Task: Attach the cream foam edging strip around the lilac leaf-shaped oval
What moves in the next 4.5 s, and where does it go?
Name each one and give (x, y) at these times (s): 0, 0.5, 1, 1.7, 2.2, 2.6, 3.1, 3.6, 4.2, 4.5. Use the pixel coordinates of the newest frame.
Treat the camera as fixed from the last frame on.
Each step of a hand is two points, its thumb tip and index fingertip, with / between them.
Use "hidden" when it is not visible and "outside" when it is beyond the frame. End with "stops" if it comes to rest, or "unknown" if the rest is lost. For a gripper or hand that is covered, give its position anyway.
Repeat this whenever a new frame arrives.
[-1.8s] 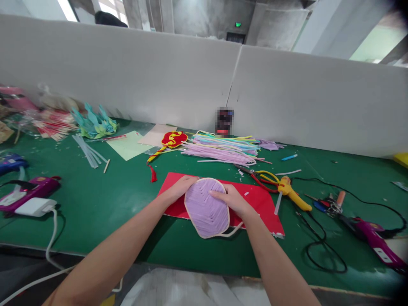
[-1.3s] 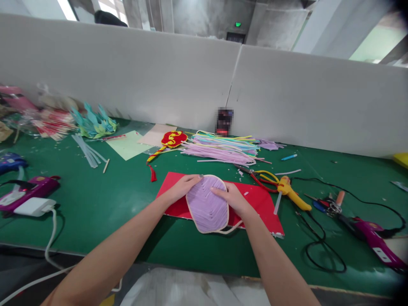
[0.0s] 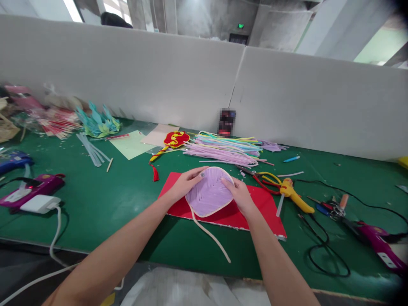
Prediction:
lilac leaf-shaped oval with cream edging: (209, 191) (213, 186) (212, 187) (212, 189) (207, 203) (206, 211) (210, 192) (208, 198) stops
left hand: (205, 177)/(209, 168) (205, 176)/(208, 167) (192, 164)/(191, 177) (190, 170)/(191, 171) (185, 165)/(192, 158) (184, 160)/(192, 153) (201, 170)/(202, 170) (202, 172)/(198, 178) (203, 175)/(200, 180) (203, 175)/(203, 176)
right hand: (222, 179)/(218, 178) (225, 176)/(222, 174) (226, 176)/(222, 174) (224, 178)/(221, 175) (217, 185)/(212, 185) (214, 191)/(209, 191) (223, 179)/(219, 177) (219, 183)/(215, 183) stops

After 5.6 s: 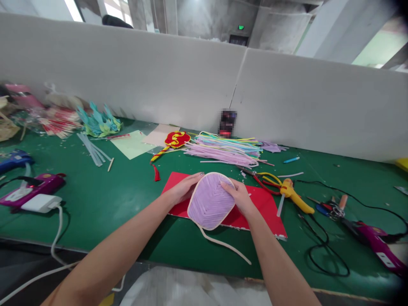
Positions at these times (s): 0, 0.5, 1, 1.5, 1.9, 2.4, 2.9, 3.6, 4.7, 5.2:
lilac leaf-shaped oval with cream edging: (211, 201) (213, 201) (213, 201) (209, 198) (206, 187) (219, 165) (224, 191) stops
left hand: (206, 176)/(208, 179) (207, 178)/(206, 177) (207, 179)/(205, 179) (207, 177)/(203, 181) (196, 167)/(197, 166) (216, 176)/(208, 173) (211, 211)/(212, 212) (225, 203)/(228, 207) (225, 204)/(227, 204) (225, 206)/(228, 204)
right hand: (221, 183)/(218, 184) (221, 183)/(218, 182) (221, 183)/(218, 183) (219, 184)/(216, 184) (239, 169)/(222, 178) (240, 182)/(237, 175) (249, 183)/(250, 179) (299, 191)/(295, 185) (233, 207)/(230, 205) (233, 207)/(230, 206)

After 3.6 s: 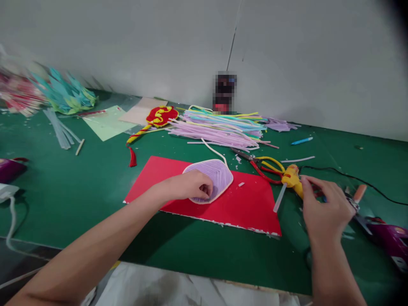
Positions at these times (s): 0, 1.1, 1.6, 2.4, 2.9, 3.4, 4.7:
lilac leaf-shaped oval with cream edging: (208, 180) (209, 178) (208, 179) (207, 180) (212, 182) (223, 170) (222, 170)
left hand: (207, 196)/(210, 201) (209, 197)/(210, 197) (208, 199)/(211, 197) (212, 184)/(208, 192) (214, 181)/(212, 188) (217, 186)/(229, 179) (217, 184)/(228, 177)
right hand: (305, 185)/(301, 176) (218, 201)/(213, 199) (217, 201)/(213, 200) (226, 177)/(229, 163) (223, 178)/(230, 159) (241, 166)/(246, 156) (227, 170)/(226, 170)

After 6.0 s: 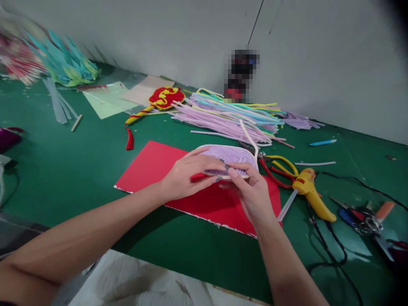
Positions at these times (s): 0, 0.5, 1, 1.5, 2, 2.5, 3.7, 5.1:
lilac leaf-shaped oval with cream edging: (227, 162) (222, 167) (222, 168) (224, 166) (224, 169) (223, 168) (224, 170) (224, 172)
left hand: (217, 177)/(225, 173) (218, 179)/(221, 174) (214, 177)/(218, 176) (217, 182)/(222, 165) (214, 177)/(220, 172) (220, 183)/(219, 174) (219, 184)/(219, 176) (218, 175)/(220, 171)
right hand: (230, 170)/(229, 165) (230, 170)/(228, 169) (229, 171)/(227, 169) (226, 174)/(226, 171) (237, 168)/(234, 172) (228, 173)/(227, 172) stops

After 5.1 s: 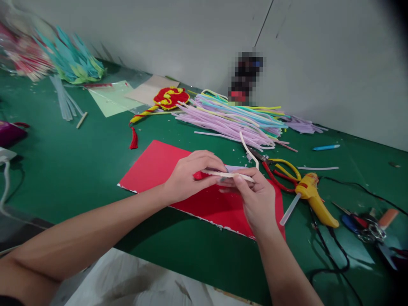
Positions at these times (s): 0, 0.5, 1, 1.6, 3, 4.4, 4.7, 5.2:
lilac leaf-shaped oval with cream edging: (229, 173) (229, 175) (229, 174) (230, 172) (243, 103) (240, 111) stops
left hand: (223, 177)/(225, 173) (224, 177)/(226, 175) (224, 176)/(227, 176) (223, 174)/(226, 172) (236, 88)/(242, 86) (241, 89)/(245, 88) (241, 93)/(248, 85) (241, 85)/(246, 85)
right hand: (235, 175)/(233, 176) (235, 174)/(234, 176) (235, 173)/(234, 175) (236, 170)/(234, 173) (285, 90)/(286, 80) (259, 103)/(247, 112) (258, 105)/(245, 111) (256, 106)/(244, 114)

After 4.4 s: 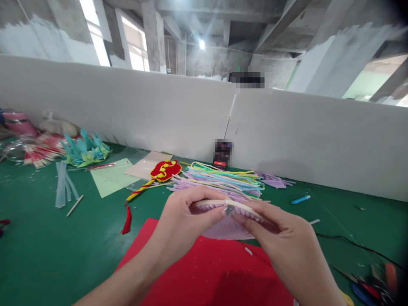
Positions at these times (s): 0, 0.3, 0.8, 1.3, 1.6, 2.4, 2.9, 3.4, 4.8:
lilac leaf-shaped oval with cream edging: (228, 219) (228, 220) (228, 221) (227, 222) (228, 222) (201, 204) (186, 193) (184, 191) (212, 220)
yellow hot glue gun: hidden hidden hidden hidden hidden (323, 272) (320, 263) (261, 273) (261, 273)
scissors with red and yellow handles: (270, 233) (270, 233) (270, 233) (270, 233) (270, 233) (270, 233) (270, 233) (266, 232) (278, 214)
left hand: (226, 207)/(228, 205) (226, 208)/(229, 202) (225, 204)/(228, 206) (226, 208)/(230, 207) (227, 204)/(230, 208) (198, 178)/(200, 179) (180, 168)/(183, 170) (178, 165)/(179, 169) (204, 199)/(207, 199)
right hand: (238, 213)/(232, 215) (238, 213)/(231, 214) (237, 214)/(231, 217) (237, 215)/(232, 217) (237, 215)/(232, 216) (306, 242)/(304, 237) (325, 271)/(319, 261) (281, 254)/(269, 247) (240, 214)/(260, 220)

